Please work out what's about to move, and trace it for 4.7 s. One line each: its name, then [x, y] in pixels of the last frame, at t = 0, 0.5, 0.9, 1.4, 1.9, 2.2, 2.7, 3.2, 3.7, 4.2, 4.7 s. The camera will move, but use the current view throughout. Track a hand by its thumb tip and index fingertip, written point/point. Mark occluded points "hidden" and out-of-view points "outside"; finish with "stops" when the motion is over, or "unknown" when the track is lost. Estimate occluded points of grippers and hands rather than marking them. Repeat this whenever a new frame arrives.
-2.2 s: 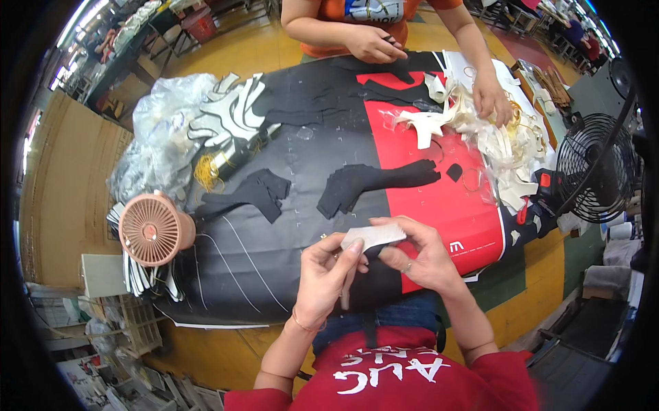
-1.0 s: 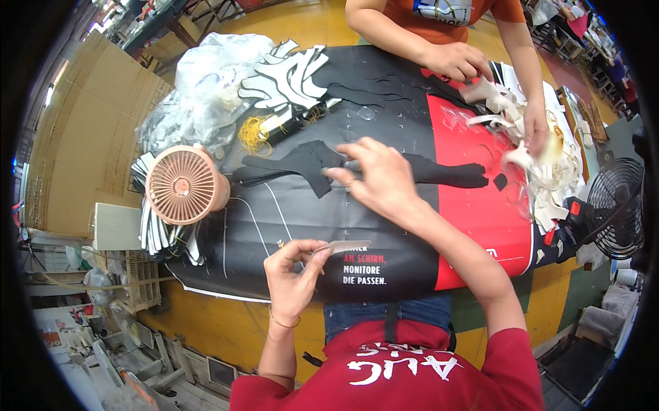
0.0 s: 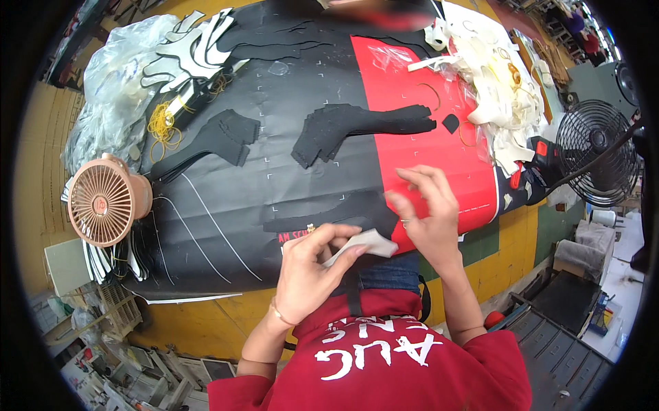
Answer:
white Y-shaped adhesive piece: [368, 242] [361, 212] [359, 207] [360, 206] [365, 209] [365, 210] [347, 205] [353, 206] [356, 201] [363, 203] [366, 202]
left hand: [360, 251]/[355, 233] [342, 219]/[339, 205] [339, 214]/[339, 205] [341, 215]/[345, 204] [341, 220]/[347, 205] [341, 220]/[347, 205] [308, 226]/[305, 203] [289, 222]/[278, 205] [292, 221]/[280, 201] [272, 229]/[258, 211] [273, 226]/[256, 209]
right hand: [398, 190]/[402, 171] [375, 218]/[388, 206] [374, 209]/[386, 201] [373, 211]/[389, 195] [393, 221]/[410, 183] [393, 223]/[406, 190] [347, 248]/[347, 208] [350, 247]/[350, 210] [333, 257]/[334, 214] [315, 260]/[309, 221] unknown

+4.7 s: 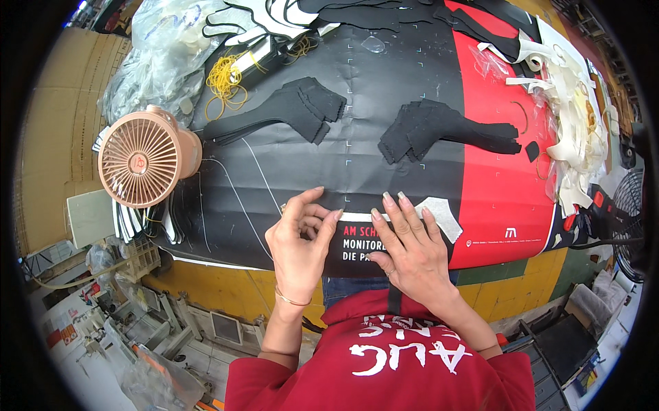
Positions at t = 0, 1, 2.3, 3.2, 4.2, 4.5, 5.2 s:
white Y-shaped adhesive piece: [436, 209] [350, 188] [268, 220] stops
black Y-shaped fabric piece: [431, 196] [347, 187] hidden hidden hidden hidden hidden
black Y-shaped fabric piece: hidden [304, 104] [425, 202] [411, 191] stops
left hand: [335, 213]/[320, 192] [260, 235]/[243, 207] [192, 176]/[130, 190] [403, 240]/[397, 198] [450, 248]/[467, 231] [488, 251]/[509, 238] [541, 140]/[557, 130]

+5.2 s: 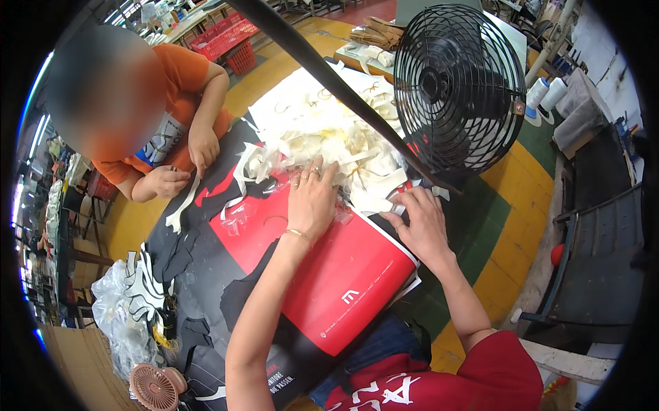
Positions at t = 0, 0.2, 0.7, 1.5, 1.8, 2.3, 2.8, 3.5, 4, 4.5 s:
white Y-shaped adhesive piece: hidden hidden [380, 198] [422, 245] [464, 268] [353, 313] [291, 324] [295, 339] [287, 334] [250, 343]
left hand: [332, 188]/[333, 164] [326, 179]/[326, 168] [324, 189]/[326, 152] [362, 198]/[364, 188] [366, 196]/[378, 163] [339, 331]/[308, 284] [264, 330]/[308, 311] [273, 334]/[308, 328] [281, 354]/[280, 321] [233, 349]/[250, 326]
right hand: [389, 214]/[395, 199] [389, 210]/[396, 192] [394, 201]/[393, 187] [442, 247]/[461, 242] [488, 256]/[501, 232] [358, 280]/[360, 249] [352, 267]/[353, 246] [306, 324]/[308, 314] [294, 353]/[297, 336] [393, 237]/[385, 237]

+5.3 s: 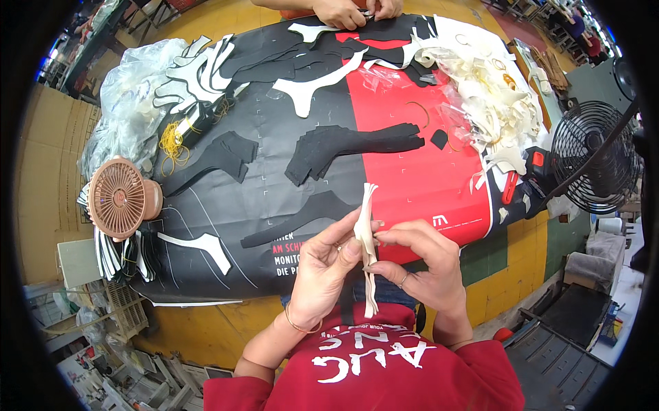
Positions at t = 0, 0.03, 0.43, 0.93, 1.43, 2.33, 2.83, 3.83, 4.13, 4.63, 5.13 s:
white Y-shaped adhesive piece: [364, 228] [364, 228] [354, 219] [351, 223] [373, 228] [368, 229] [374, 240] [369, 252] [331, 258] [326, 213] [327, 208]
cream Y-shaped backing paper: hidden hidden [381, 227] [493, 180] [493, 180] [493, 180] [493, 180] [493, 180] [493, 180] [493, 180] hidden
left hand: [356, 243]/[361, 206] [355, 241]/[361, 206] [354, 236]/[363, 215] [348, 242]/[358, 214] [367, 258]/[374, 223] [357, 266]/[368, 224] [361, 255]/[366, 235] [362, 281]/[348, 228] [335, 263]/[337, 224] [303, 223]/[301, 210] [309, 221]/[305, 208]
right hand: [367, 274]/[379, 238] [370, 272]/[380, 238] [404, 239]/[402, 226] [423, 228]/[425, 218] [383, 256]/[379, 244] [380, 257]/[379, 246] [377, 259]/[378, 252] [386, 259]/[383, 254] [349, 267]/[364, 228] [344, 212]/[354, 195] [346, 204]/[362, 187]

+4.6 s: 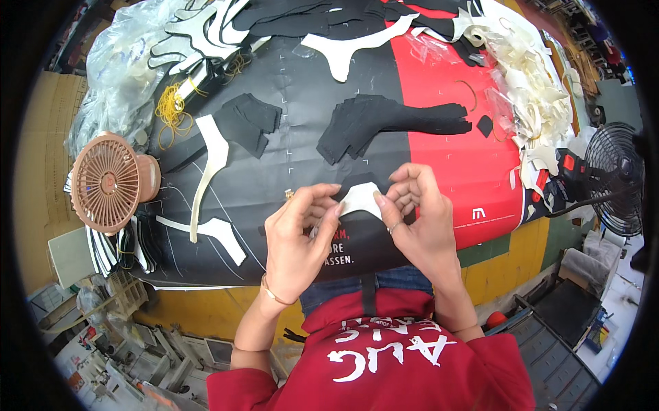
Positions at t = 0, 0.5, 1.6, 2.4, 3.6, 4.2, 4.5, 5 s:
white Y-shaped adhesive piece: [361, 197] [360, 186] [366, 188] [352, 186] [403, 188] [412, 186] stops
left hand: [334, 207]/[332, 192] [339, 204]/[335, 189] [338, 218]/[350, 189] [322, 222]/[319, 200] [303, 247]/[295, 232] [331, 234]/[319, 234] [323, 230]/[314, 235] [317, 229]/[307, 229]
right hand: [382, 198]/[396, 179] [383, 188]/[403, 170] [393, 203]/[411, 172] [371, 225]/[352, 193] [367, 250]/[360, 215] unknown

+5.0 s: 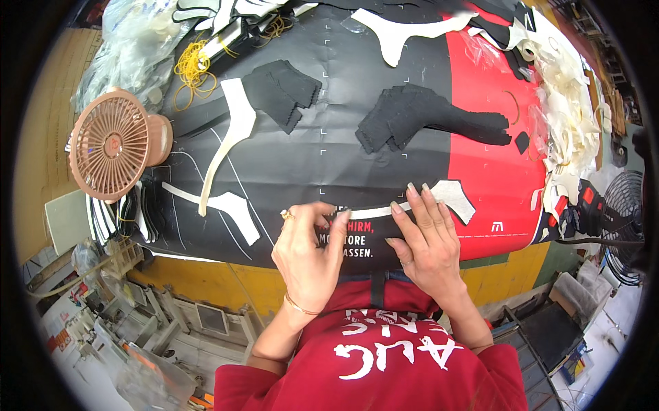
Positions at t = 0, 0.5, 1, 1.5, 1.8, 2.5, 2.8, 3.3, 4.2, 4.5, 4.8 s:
black Y-shaped fabric piece: [437, 184] [437, 184] [392, 203] [254, 223] [211, 216] hidden hidden hidden hidden hidden hidden
white Y-shaped adhesive piece: [449, 192] [445, 191] [401, 208] [264, 214] [219, 203] stops
white Y-shaped adhesive piece: [242, 117] [242, 117] [242, 117] [242, 117] [248, 108] [394, 226] [418, 237] [409, 221] [407, 222] [388, 226] [299, 195]
cream Y-shaped backing paper: hidden hidden hidden hidden hidden hidden hidden hidden hidden [407, 229] [523, 197]
left hand: [338, 217]/[328, 216] [336, 227]/[344, 200] [370, 220]/[366, 198] [245, 222]/[236, 206] [247, 217]/[231, 202] [382, 226]/[392, 208] [400, 247]/[409, 220] [397, 247]/[405, 226] [400, 244]/[406, 225] [365, 233]/[372, 222] [285, 209]/[297, 197]
right hand: [389, 239]/[393, 205] [391, 221]/[394, 191] [381, 231]/[378, 200] [333, 184]/[331, 156] [241, 99]/[244, 65] [435, 222]/[425, 202] [457, 221]/[445, 205] [419, 246]/[416, 228] [418, 244]/[415, 228] [428, 237]/[425, 228] [536, 199]/[532, 195]

